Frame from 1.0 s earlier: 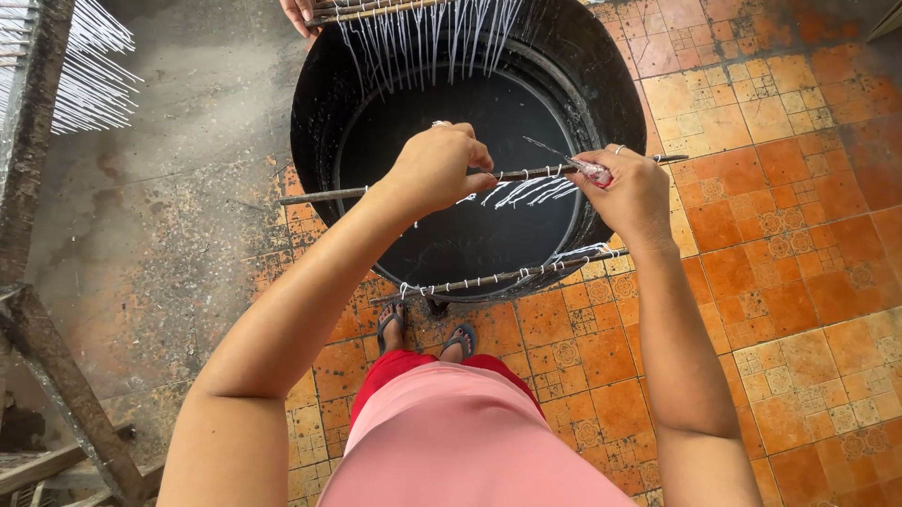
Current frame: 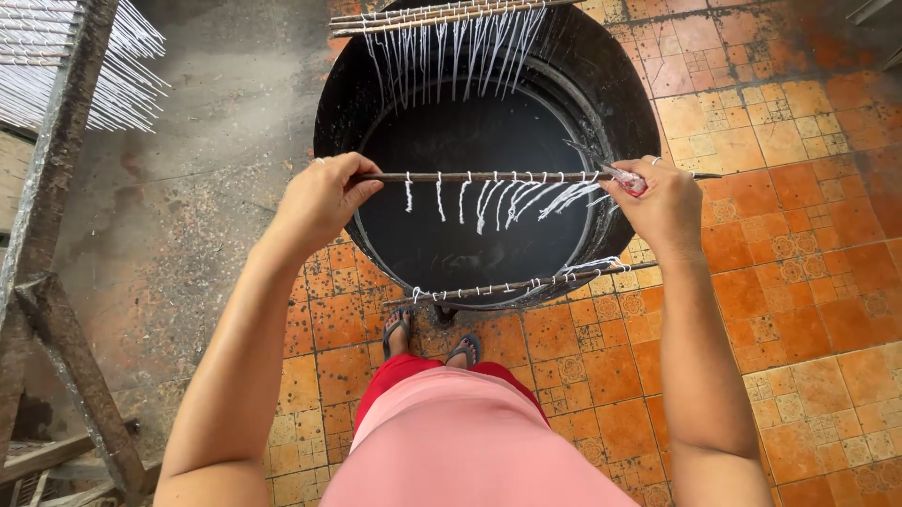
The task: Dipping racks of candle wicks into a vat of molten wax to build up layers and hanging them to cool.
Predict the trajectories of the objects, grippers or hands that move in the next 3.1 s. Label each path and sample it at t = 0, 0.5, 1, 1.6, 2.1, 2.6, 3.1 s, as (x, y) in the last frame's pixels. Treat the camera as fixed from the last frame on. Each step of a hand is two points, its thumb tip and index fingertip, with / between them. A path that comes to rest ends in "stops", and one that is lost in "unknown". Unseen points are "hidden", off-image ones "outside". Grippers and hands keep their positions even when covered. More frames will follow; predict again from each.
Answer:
wooden rod with white wicks: (527, 176) (537, 181) (534, 176) (521, 172) (510, 171) (509, 167) (531, 166)
small knife with red and white handle: (615, 173) (475, 252) (473, 227) (516, 215) (547, 199) (564, 206) (460, 219)
left hand: (377, 185)/(374, 175) (388, 194)/(384, 188) (383, 191)/(376, 186) (370, 190)/(364, 185) (359, 192)/(351, 188) (362, 190)/(355, 185) (387, 189)/(381, 185)
right hand: (610, 181)/(616, 165) (488, 243)/(488, 203) (482, 233)/(515, 177) (512, 218)/(564, 173) (533, 206)/(602, 172) (543, 199)/(544, 184) (463, 219)/(479, 214)

